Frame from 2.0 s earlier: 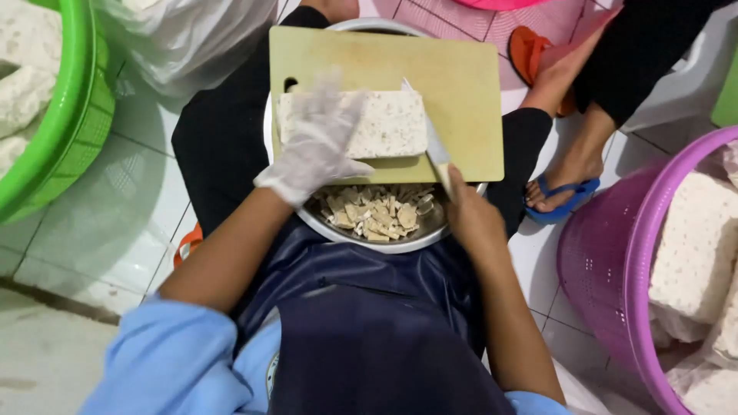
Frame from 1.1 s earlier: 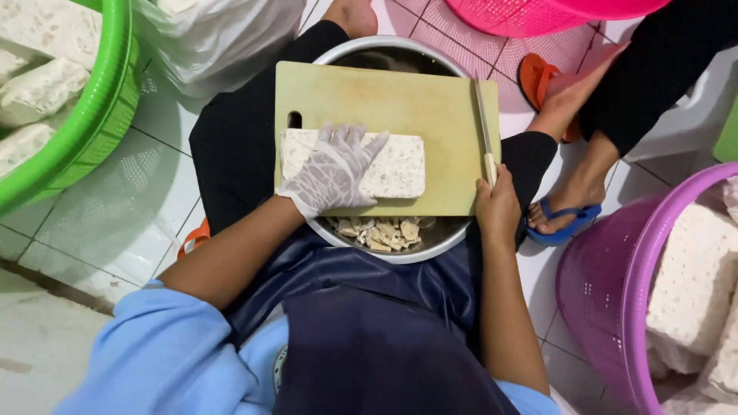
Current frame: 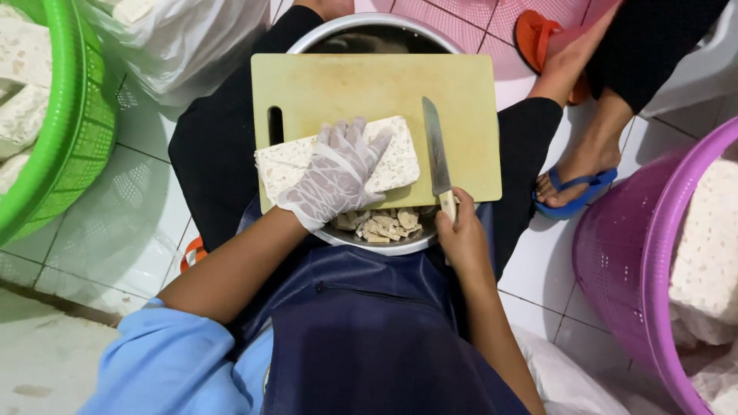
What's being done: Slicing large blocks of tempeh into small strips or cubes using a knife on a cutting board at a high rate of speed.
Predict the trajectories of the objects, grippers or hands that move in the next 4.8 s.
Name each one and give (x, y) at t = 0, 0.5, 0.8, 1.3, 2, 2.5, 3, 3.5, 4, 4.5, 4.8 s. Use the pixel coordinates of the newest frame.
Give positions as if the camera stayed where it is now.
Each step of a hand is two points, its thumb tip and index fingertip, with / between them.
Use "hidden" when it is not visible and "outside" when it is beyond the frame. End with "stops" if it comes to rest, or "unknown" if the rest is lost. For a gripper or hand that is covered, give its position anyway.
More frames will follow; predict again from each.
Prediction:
kitchen knife with cream handle: (439, 164) (434, 170) (418, 178) (415, 177) (418, 173) (415, 172) (414, 169) (410, 168) stops
left hand: (381, 200)/(388, 133) (393, 198)/(400, 140) (392, 206)/(402, 149) (393, 203)/(402, 150) (389, 202)/(400, 144) (391, 201)/(400, 146) (387, 199)/(395, 145) (386, 198)/(396, 147) (384, 194)/(392, 140) (390, 194)/(394, 135) (383, 196)/(389, 140)
right hand: (439, 214)/(453, 188) (440, 226)/(448, 187) (427, 241)/(431, 199) (419, 237)/(425, 195) (423, 239)/(428, 195) (415, 231)/(417, 191) (420, 234)/(426, 191) (417, 230)/(418, 189) (422, 227)/(426, 184) (415, 228)/(415, 181) (417, 225)/(423, 182)

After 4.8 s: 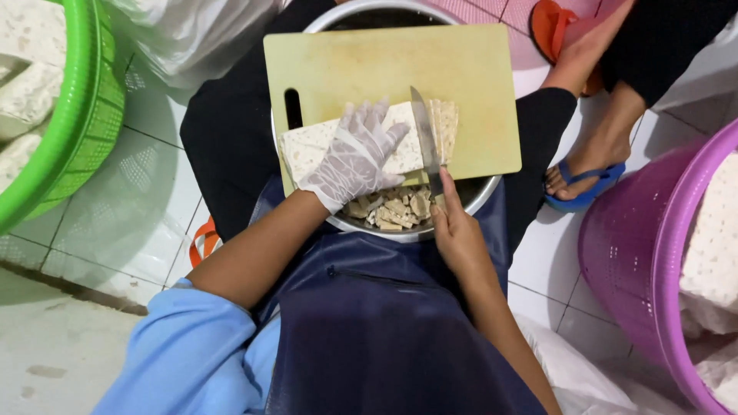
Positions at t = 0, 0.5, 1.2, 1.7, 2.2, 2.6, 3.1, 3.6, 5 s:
kitchen knife with cream handle: (429, 150) (424, 154) (428, 152) (414, 151) (421, 151) (412, 150) (436, 148) (510, 145) (519, 147)
large white tempeh block: (351, 144) (350, 145) (348, 145) (346, 149) (345, 144) (344, 146) (345, 139) (334, 93) (335, 64)
left hand: (398, 183)/(406, 126) (398, 185)/(405, 124) (396, 181)/(400, 126) (395, 182)/(399, 128) (396, 180)/(396, 124) (400, 180)/(398, 120) (394, 175)/(391, 117) (419, 112)/(476, 95) (376, 118)/(384, 21)
right hand: (434, 212)/(440, 168) (424, 211)/(427, 168) (437, 214)/(441, 173) (421, 217)/(422, 173) (427, 215)/(433, 169) (419, 211)/(421, 166) (443, 207)/(451, 163) (498, 200)/(525, 166) (504, 202)/(536, 171)

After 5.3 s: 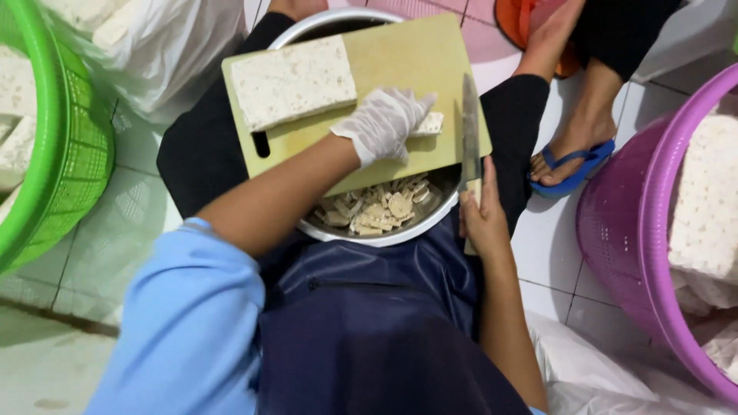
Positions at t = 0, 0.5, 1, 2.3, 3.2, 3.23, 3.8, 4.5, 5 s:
kitchen knife with cream handle: (470, 141) (441, 145) (429, 156) (400, 157) (390, 159) (388, 160) (386, 163) (404, 160) (401, 161)
stack of thin tempeh slices: (413, 122) (402, 129) (392, 141) (377, 145) (379, 145) (379, 148) (384, 145) (387, 136) (391, 135)
left hand: (401, 167)/(433, 100) (399, 150)/(399, 128) (400, 160)/(396, 135) (377, 159)/(370, 143) (373, 164)/(364, 145) (373, 165)/(363, 145) (376, 164)/(367, 145) (370, 163)/(360, 134) (370, 158)/(361, 137)
right hand: (468, 196)/(488, 158) (440, 202)/(448, 160) (429, 210)/(439, 171) (407, 212)/(413, 193) (398, 211)/(404, 192) (400, 211)/(405, 192) (397, 216)/(401, 196) (417, 221)/(420, 196) (412, 211)/(415, 188)

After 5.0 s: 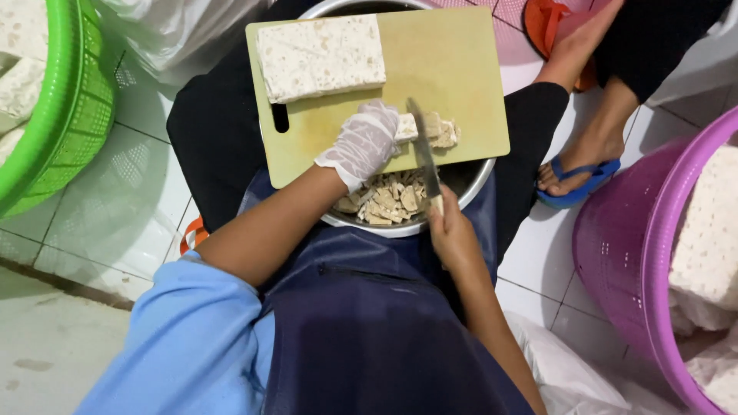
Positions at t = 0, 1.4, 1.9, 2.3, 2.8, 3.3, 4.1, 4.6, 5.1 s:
kitchen knife with cream handle: (426, 157) (413, 159) (410, 158) (408, 170) (406, 158) (405, 162) (401, 163) (391, 162) (403, 187)
left hand: (390, 150)/(385, 127) (386, 151)/(376, 134) (383, 151)/(370, 130) (395, 159)/(378, 93) (383, 129)/(377, 115) (376, 130)/(370, 113) (385, 129)/(378, 116) (387, 130)/(378, 119) (371, 128)/(361, 109)
right hand: (431, 208)/(436, 185) (422, 221)/(428, 196) (425, 223)/(428, 196) (413, 217)/(418, 186) (420, 222)/(425, 190) (417, 219)/(420, 187) (417, 225)/(419, 189) (407, 225)/(409, 194) (423, 232)/(417, 207)

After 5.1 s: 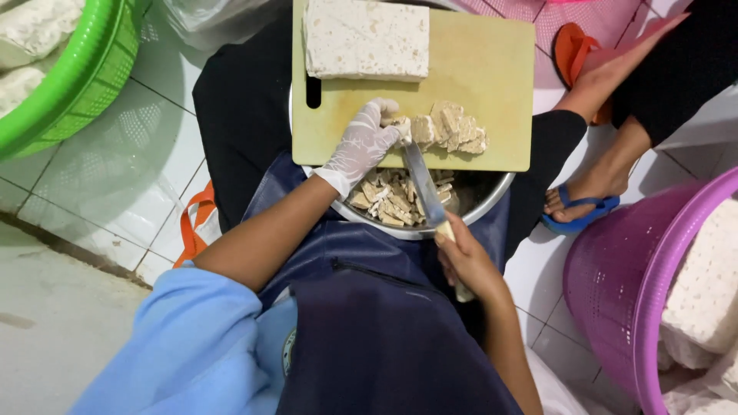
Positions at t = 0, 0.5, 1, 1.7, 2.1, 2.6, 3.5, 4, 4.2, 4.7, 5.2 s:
kitchen knife with cream handle: (426, 191) (484, 173) (504, 205) (513, 209) (497, 203) (482, 161) (451, 132) (448, 132) (445, 130) (448, 128) (438, 135)
large white tempeh block: (367, 39) (367, 39) (367, 39) (367, 39) (367, 39) (372, 37) (385, 115) (386, 115) (384, 115) stops
stack of thin tempeh slices: (437, 129) (451, 147) (413, 201) hidden hidden hidden hidden hidden hidden hidden hidden
left hand: (405, 128)/(397, 107) (454, 180)/(458, 130) (399, 222)/(385, 205) (430, 205)/(431, 200) (401, 209)/(390, 205) (411, 100)/outside (417, 159)/(434, 99) (418, 159)/(437, 102) (416, 158)/(434, 103) stops
right hand: (439, 238)/(436, 213) (485, 224)/(494, 197) (517, 266)/(524, 237) (524, 274)/(535, 245) (511, 266)/(520, 237) (484, 220)/(495, 192) (450, 204)/(461, 161) (447, 208)/(456, 165) (442, 203)/(450, 160) (445, 200)/(457, 155) (430, 195)/(438, 151)

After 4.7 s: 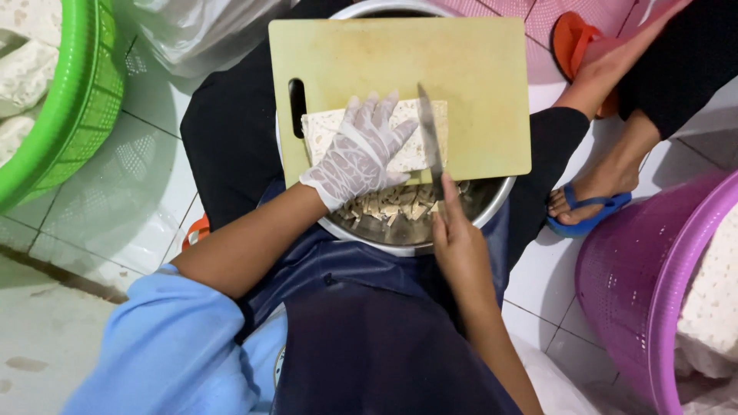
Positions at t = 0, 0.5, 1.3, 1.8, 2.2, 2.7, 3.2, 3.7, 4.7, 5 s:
kitchen knife with cream handle: (432, 148) (425, 153) (418, 147) (417, 150) (413, 144) (416, 149) (409, 156) (402, 149) (399, 152) (417, 159)
large white tempeh block: (367, 141) (363, 139) (362, 140) (362, 141) (359, 142) (361, 140) (357, 142) (355, 141) (352, 143) (343, 107)
left hand: (404, 181)/(413, 123) (404, 183)/(415, 122) (401, 179)/(407, 124) (395, 182)/(399, 126) (396, 178)/(400, 123) (388, 182)/(395, 125) (392, 184)/(393, 127) (390, 181)/(388, 126) (386, 183)/(382, 125) (381, 141)/(373, 78)
right hand: (435, 221)/(444, 175) (420, 215)/(426, 170) (420, 218)/(426, 173) (423, 221)/(428, 172) (419, 221)/(423, 173) (420, 218)/(429, 169) (415, 204)/(422, 159) (403, 214)/(404, 168) (400, 213)/(401, 170) (424, 211)/(434, 170)

